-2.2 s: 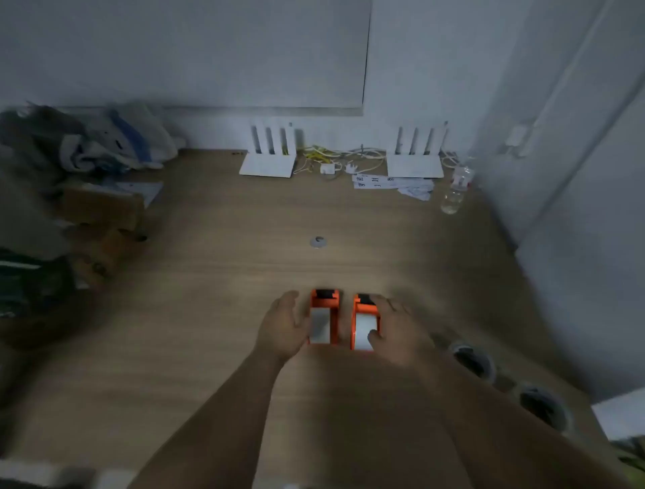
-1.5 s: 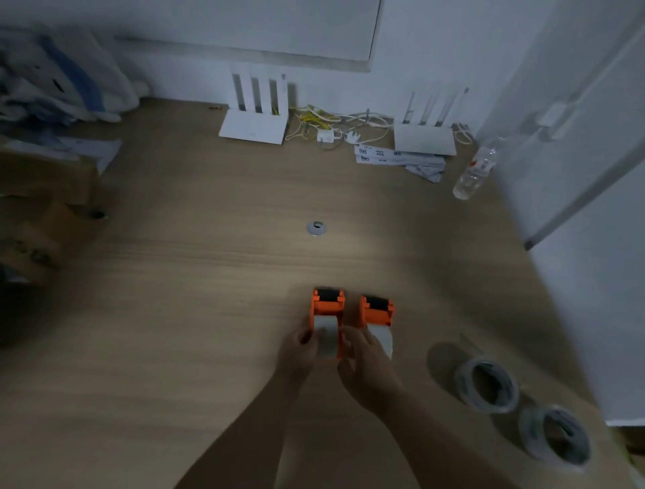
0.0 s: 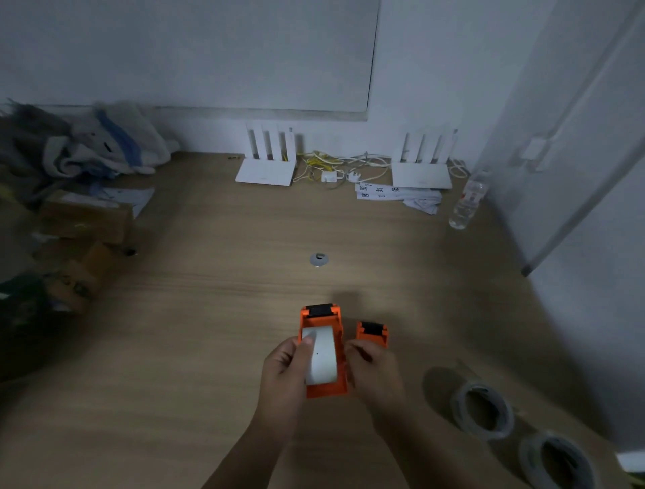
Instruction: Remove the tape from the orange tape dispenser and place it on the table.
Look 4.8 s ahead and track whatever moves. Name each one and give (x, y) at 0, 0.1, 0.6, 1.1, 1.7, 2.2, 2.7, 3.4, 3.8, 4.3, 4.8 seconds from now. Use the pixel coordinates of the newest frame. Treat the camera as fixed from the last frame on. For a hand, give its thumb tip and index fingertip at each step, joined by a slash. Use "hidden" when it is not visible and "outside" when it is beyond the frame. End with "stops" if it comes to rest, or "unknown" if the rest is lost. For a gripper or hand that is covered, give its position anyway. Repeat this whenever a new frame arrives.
orange tape dispenser: (321, 350) (324, 349) (331, 348) (333, 349) (320, 345) (312, 347) (313, 367) stops
orange tape dispenser: (372, 336) (372, 336) (372, 336) (372, 336) (372, 336) (372, 336) (372, 336) (372, 336) (376, 353) (387, 358) (392, 363)
thin whitish tape roll: (321, 355) (322, 354) (358, 350) (456, 325) (448, 324) (452, 329) stops
thin whitish tape roll: (371, 365) (371, 365) (371, 365) (371, 365) (371, 365) (371, 365) (371, 365) (371, 365) (372, 367) (379, 371) (384, 374)
left hand: (308, 337)/(324, 347) (310, 338)/(326, 348) (313, 335)/(329, 347) (311, 335)/(326, 348) (299, 331)/(313, 341) (296, 336)/(309, 349) (301, 374)/(306, 393) (312, 365)/(302, 354) (367, 358)/(358, 353) (374, 363)/(379, 361) (382, 358)/(387, 362)
right hand: (346, 346)/(336, 351) (337, 338)/(329, 350) (366, 348)/(363, 356) (458, 334)/(451, 326) (440, 333)/(441, 329) (335, 365)/(330, 371) (329, 375)/(327, 377) (355, 386)/(346, 382) (414, 388)/(403, 381) (417, 390)/(409, 384) (395, 395)/(388, 391)

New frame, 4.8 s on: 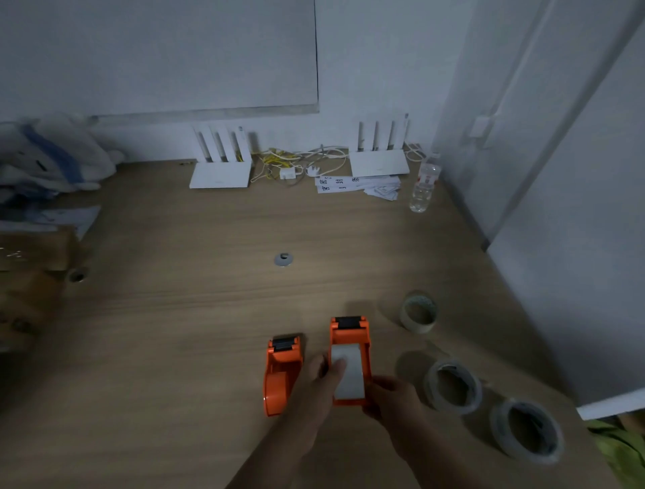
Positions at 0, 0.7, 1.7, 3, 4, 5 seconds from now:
orange tape dispenser: (350, 360) (351, 355) (355, 345) (348, 353) (350, 368) (348, 358)
thin whitish tape roll: (348, 371) (351, 361) (474, 309) (474, 316) stops
left hand: (346, 354)/(351, 358) (349, 346)/(355, 346) (347, 342)/(359, 343) (341, 347)/(350, 344) (347, 384)/(345, 372) (401, 378)/(412, 361)
right hand: (364, 389)/(357, 386) (370, 342)/(358, 347) (473, 319)/(482, 324) (365, 388)/(360, 385) (362, 405)/(358, 400) (442, 369)/(442, 377)

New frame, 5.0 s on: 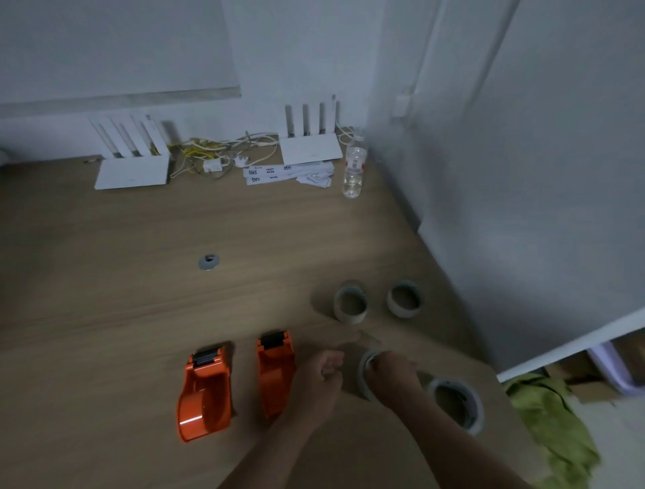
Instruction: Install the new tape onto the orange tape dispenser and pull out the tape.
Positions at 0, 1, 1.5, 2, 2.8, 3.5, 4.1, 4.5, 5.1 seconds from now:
orange tape dispenser: (205, 394) (205, 394) (205, 394) (203, 394) (188, 383) (197, 377) (202, 373) (211, 379) (203, 399)
clear tape roll with printed core: (377, 375) (354, 365) (275, 370) (228, 392) (204, 396) (202, 392) (206, 388) (214, 394) (189, 422)
left hand: (328, 376)/(340, 357) (303, 381)/(317, 374) (189, 397)/(198, 390) (187, 412)/(185, 415) (170, 391)/(184, 395) (179, 389)/(186, 396) (214, 388)/(207, 380) (213, 405)/(214, 402) (195, 402)/(200, 417)
right hand: (369, 362)/(371, 368) (357, 373)/(355, 374) (275, 380)/(273, 385) (223, 403)/(220, 398) (201, 406)/(190, 399) (214, 401)/(185, 394) (195, 396)/(209, 366) (195, 350)/(196, 348) (173, 316)/(166, 326)

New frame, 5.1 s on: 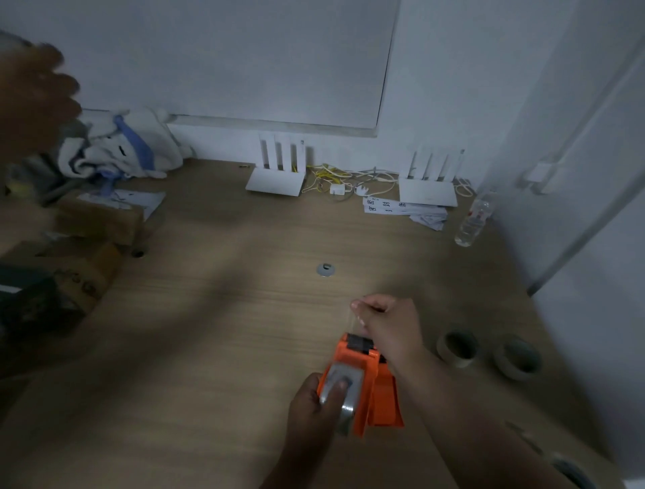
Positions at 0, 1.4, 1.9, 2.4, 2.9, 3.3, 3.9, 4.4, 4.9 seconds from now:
orange tape dispenser: (350, 381) (369, 386) (382, 396) (387, 387) (376, 386) (357, 399) (327, 404) (322, 405) (317, 394)
clear tape roll with printed core: (343, 395) (364, 408) (371, 420) (379, 409) (363, 406) (348, 421) (319, 420) (314, 419) (308, 416)
left hand: (350, 380)/(347, 395) (390, 455)/(366, 436) (403, 461)/(390, 434) (402, 438)/(386, 417) (385, 421)/(369, 404) (358, 297)/(356, 308) (323, 428)/(303, 406) (320, 426)/(291, 404) (375, 391)/(369, 383)
right hand: (350, 303)/(349, 309) (382, 303)/(394, 301) (382, 341)/(383, 343) (396, 360)/(363, 376) (370, 417)/(367, 407) (357, 423)/(363, 419) (335, 430)/(342, 404) (328, 426)/(339, 400) (436, 416)/(441, 399)

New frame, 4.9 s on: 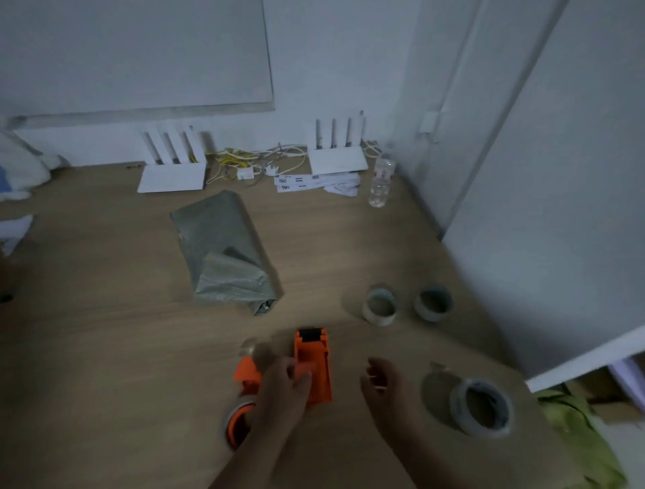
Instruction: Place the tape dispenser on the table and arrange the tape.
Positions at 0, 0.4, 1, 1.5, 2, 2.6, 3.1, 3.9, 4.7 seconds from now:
orange tape dispenser: (313, 366) (321, 364) (333, 354) (340, 341) (316, 342) (287, 341) (291, 344) (292, 362) (291, 383)
clear tape roll with printed core: (482, 407) (482, 407) (487, 404) (462, 380) (360, 328) (304, 351) (304, 355) (294, 364) (291, 386)
left hand: (305, 374)/(299, 367) (313, 368)/(303, 378) (318, 361)/(324, 364) (325, 348)/(332, 349) (304, 351)/(314, 352) (284, 342)/(296, 349) (301, 363)/(305, 354) (306, 366)/(304, 355) (307, 369)/(305, 381)
right hand: (362, 381)/(366, 363) (463, 389)/(464, 381) (454, 385)/(467, 392) (456, 373)/(471, 389) (367, 327)/(358, 330) (310, 353)/(295, 349) (315, 332)/(296, 346) (294, 293)/(289, 295) (298, 269)/(294, 274)

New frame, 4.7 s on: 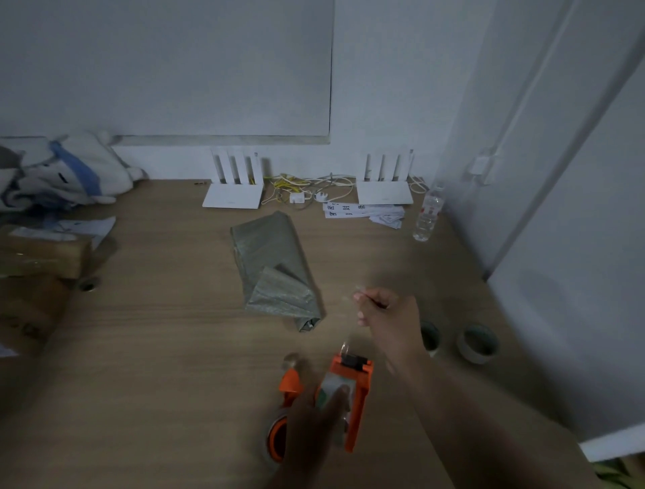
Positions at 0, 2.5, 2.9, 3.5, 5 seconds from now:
orange tape dispenser: (346, 398) hidden (344, 392) (340, 390) (377, 420)
clear tape roll with printed core: (338, 403) (352, 421) (342, 418) (333, 406) (374, 438)
right hand: (357, 292)/(354, 296) (359, 329)/(362, 338) (366, 325)/(370, 340) (361, 379)/(335, 391) (390, 440)/(393, 419)

